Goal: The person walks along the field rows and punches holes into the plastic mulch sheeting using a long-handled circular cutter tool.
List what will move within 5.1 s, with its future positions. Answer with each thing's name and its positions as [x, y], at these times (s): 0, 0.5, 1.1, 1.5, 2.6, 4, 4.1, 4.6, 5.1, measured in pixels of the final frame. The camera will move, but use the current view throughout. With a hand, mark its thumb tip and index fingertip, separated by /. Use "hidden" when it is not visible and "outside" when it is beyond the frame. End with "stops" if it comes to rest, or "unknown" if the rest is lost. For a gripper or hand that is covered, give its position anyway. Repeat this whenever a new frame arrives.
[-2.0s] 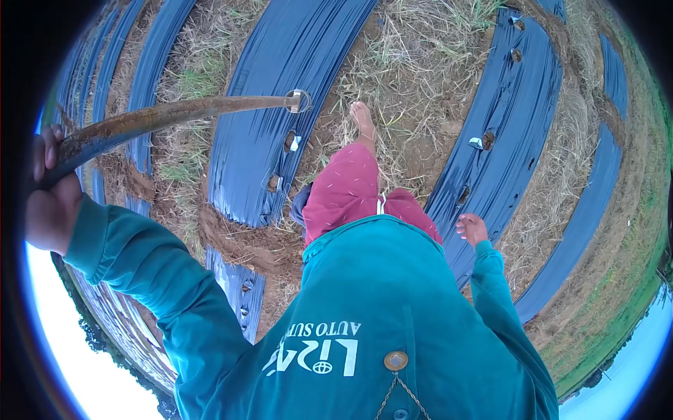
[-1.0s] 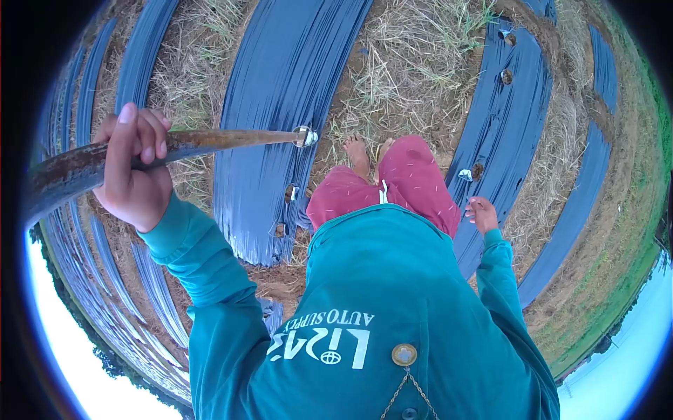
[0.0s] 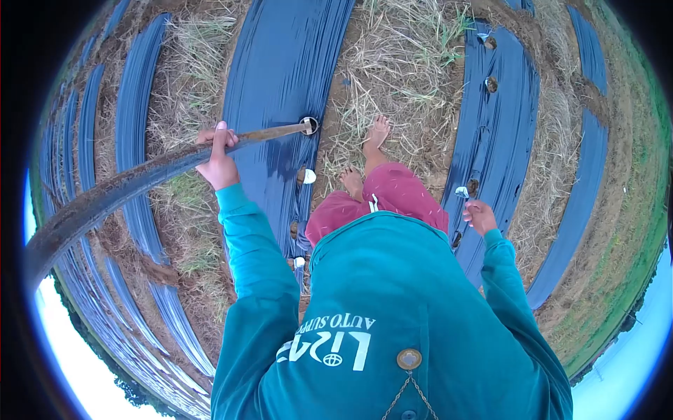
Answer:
long-handled circular hole cutter: [195, 156] [196, 65] [219, 11] outside outside hidden hidden hidden hidden
right hand: [472, 201]/[468, 201] [463, 186]/[459, 186] [475, 169]/[470, 169] [487, 161]/[483, 162] [499, 53]/[495, 57] [485, 19]/[481, 23] [487, 14]/[483, 17] [494, 17]/[491, 22] [494, 10]/[490, 14]

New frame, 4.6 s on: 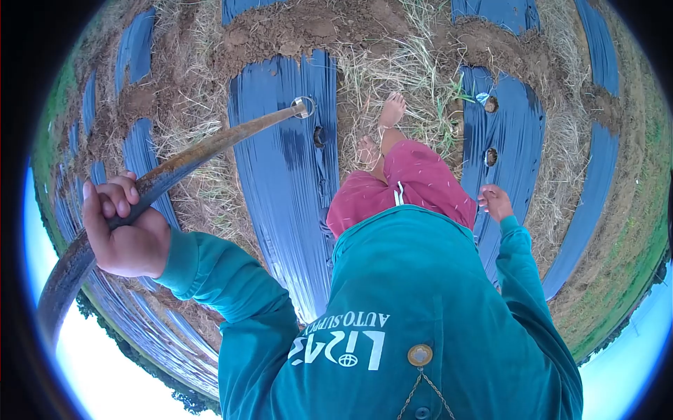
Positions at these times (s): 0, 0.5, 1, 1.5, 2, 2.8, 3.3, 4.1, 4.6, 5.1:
long-handled circular hole cutter: [181, 166] [205, 146] [169, 123] [212, 61] [156, 48] hidden hidden outside hidden hidden
left hand: [89, 195]/[108, 215] [111, 166]/[132, 185] [52, 175]/[62, 201] [185, 46]/[184, 55] unknown
right hand: [485, 191]/[481, 191] [487, 184]/[483, 184] [481, 172]/[478, 171] [489, 176]/[485, 176] [504, 160]/[500, 160] unknown

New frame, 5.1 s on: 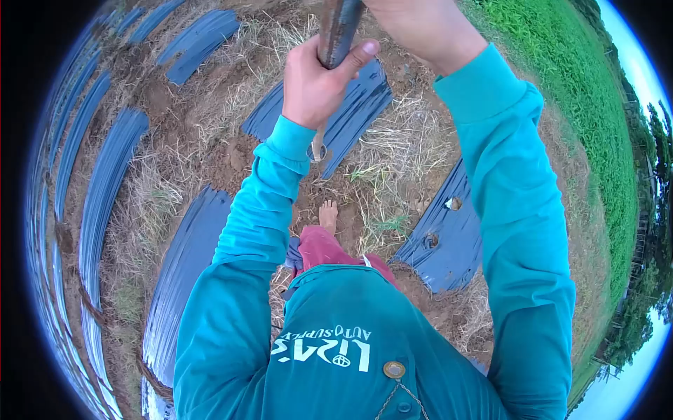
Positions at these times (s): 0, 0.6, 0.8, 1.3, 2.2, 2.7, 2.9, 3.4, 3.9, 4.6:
long-handled circular hole cutter: [332, 52] [287, 51] [285, 78] [360, 39] [368, 9] outside outside outside outside outside
left hand: [377, 56]/[349, 62] outside/[247, 6] [266, 51]/[266, 58] [340, 5]/[344, 18] outside/[357, 1] outside outside outside outside outside
right hand: outside [472, 268]/[469, 271] [503, 214]/[500, 217] [522, 131]/[521, 133] [493, 84]/[492, 87] [502, 93]/[501, 97] [491, 83]/[491, 87] [501, 84]/[499, 87] [510, 92]/[508, 95] [521, 113]/[520, 116]

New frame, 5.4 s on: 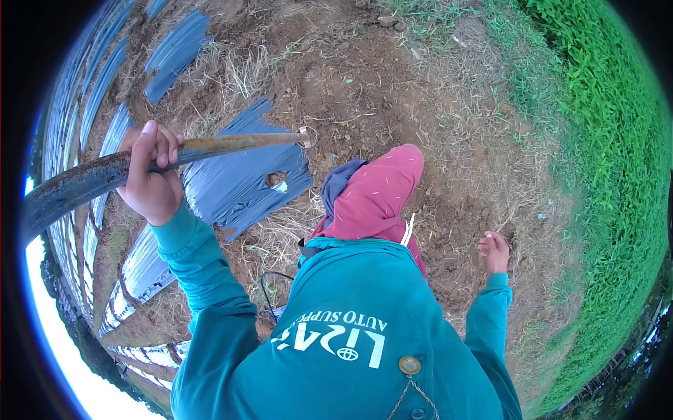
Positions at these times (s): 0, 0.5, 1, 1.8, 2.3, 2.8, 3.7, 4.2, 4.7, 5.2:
long-handled circular hole cutter: [195, 149] [240, 21] outside outside [135, 11] [113, 15] [122, 121] [74, 146] [102, 165] [64, 177]
left hand: [149, 126]/[152, 152] [263, 7]/[267, 13] outside outside [140, 13]/[146, 6] unknown
right hand: [490, 235]/[486, 235] [514, 96]/[510, 97] [516, 70]/[514, 73] unknown

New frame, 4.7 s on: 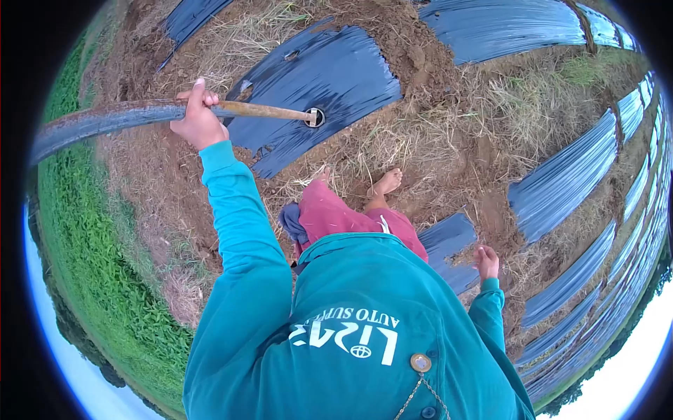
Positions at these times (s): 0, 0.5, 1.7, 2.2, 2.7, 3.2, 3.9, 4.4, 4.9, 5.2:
long-handled circular hole cutter: [181, 109] [328, 27] [564, 66] [498, 23] [541, 26] [615, 45] [599, 20] outside hidden hidden
right hand: [483, 245]/[480, 244] [461, 247]/[458, 246] [516, 232]/[512, 230] [517, 242]/[513, 241] [602, 172]/[599, 171] unknown

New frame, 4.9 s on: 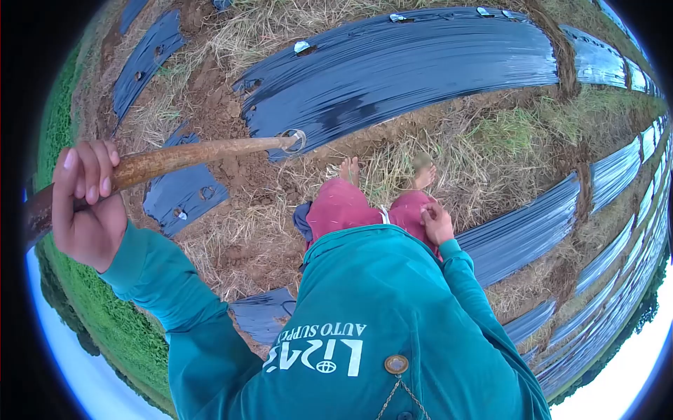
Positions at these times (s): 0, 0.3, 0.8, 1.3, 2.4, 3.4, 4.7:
long-handled circular hole cutter: [168, 159] [211, 109] [296, 52] [537, 39] [483, 26] [498, 21] [619, 57]
right hand: [424, 211]/[423, 211] [471, 200]/[469, 200] [489, 256]/[486, 257] [495, 242]/[491, 243] [514, 244]/[510, 245] [581, 170]/[578, 170] [560, 167]/[557, 168]

